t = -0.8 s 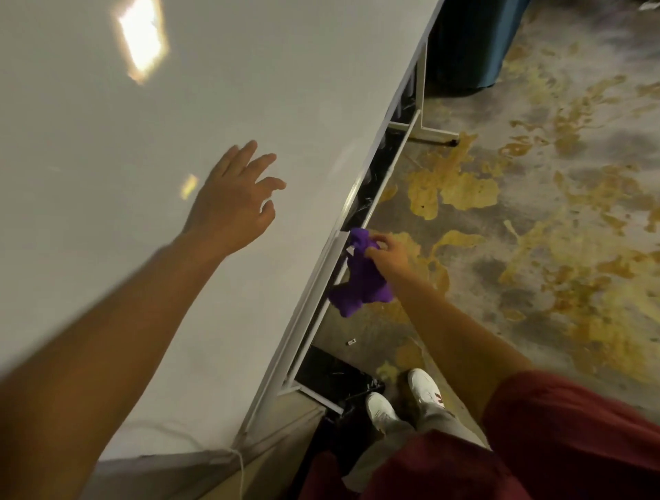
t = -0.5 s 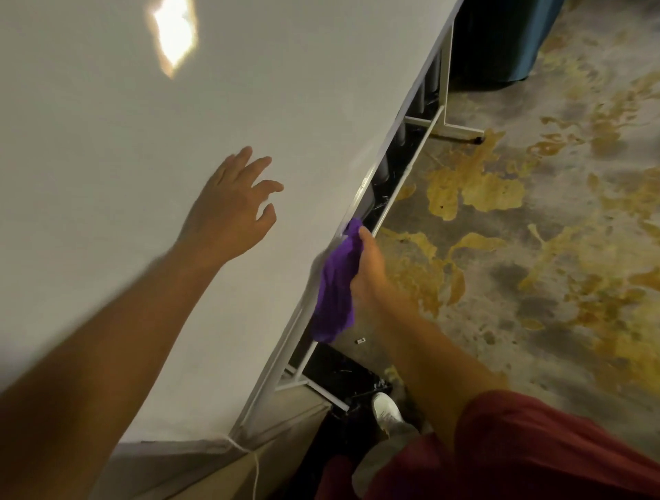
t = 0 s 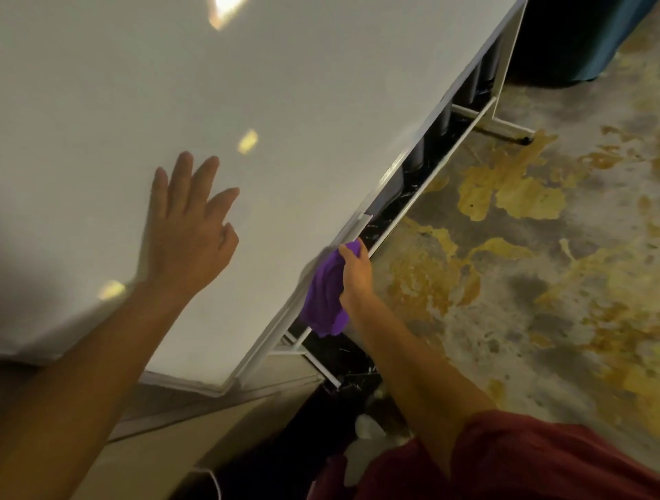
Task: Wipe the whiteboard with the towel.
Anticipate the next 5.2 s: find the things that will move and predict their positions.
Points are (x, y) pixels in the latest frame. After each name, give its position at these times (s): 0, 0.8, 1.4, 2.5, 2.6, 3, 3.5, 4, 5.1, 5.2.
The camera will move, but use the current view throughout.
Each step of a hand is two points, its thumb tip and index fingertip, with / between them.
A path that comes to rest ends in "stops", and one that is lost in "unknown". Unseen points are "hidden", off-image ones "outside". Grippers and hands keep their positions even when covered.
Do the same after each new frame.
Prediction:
purple towel: (328, 292) (267, 367) (312, 391) (269, 369) (261, 399) (247, 387) (345, 228) (343, 277) (549, 258) outside
left hand: (224, 218)/(223, 180) (181, 304)/(182, 261) (184, 305)/(182, 262) (193, 277)/(183, 239) (191, 277)/(182, 241) (194, 274)/(185, 239) (192, 273)/(186, 241) (194, 272)/(185, 239) (535, 168)/(519, 207) outside/(654, 185)
right hand: (339, 247)/(349, 242) (276, 329)/(307, 309) (294, 332)/(294, 334) (251, 395)/(231, 381) (250, 395)/(228, 385) (251, 378)/(233, 369) (356, 220)/(335, 204) (325, 292)/(309, 281) (612, 196)/(604, 163) outside

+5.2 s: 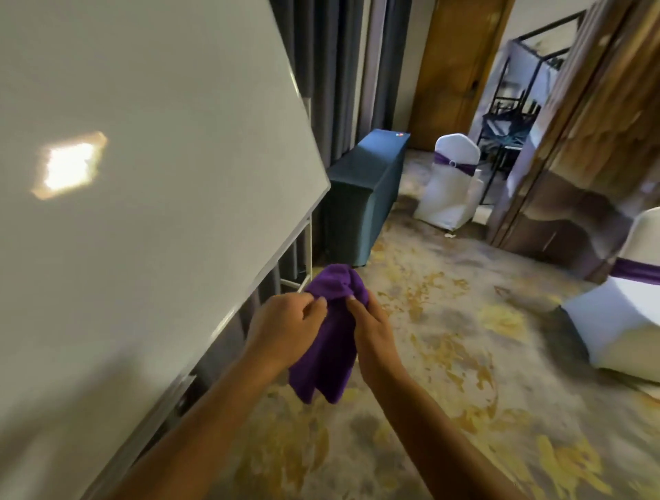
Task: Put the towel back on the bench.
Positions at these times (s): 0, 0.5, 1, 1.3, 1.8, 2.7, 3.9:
purple towel: (330, 333) (418, 267) (412, 215) (428, 176) (448, 161) (380, 153) (358, 176)
left hand: (321, 299)/(312, 323) (429, 245)/(420, 246) (434, 190)/(432, 184) (438, 161)/(439, 161) (446, 151)/(445, 147) (368, 149)/(366, 150) (349, 175)/(343, 180)
right hand: (346, 299)/(339, 287) (440, 234)/(437, 227) (432, 203)/(432, 200) (449, 173)/(448, 170) (443, 144)/(440, 145) (389, 146)/(387, 145) (358, 166)/(356, 167)

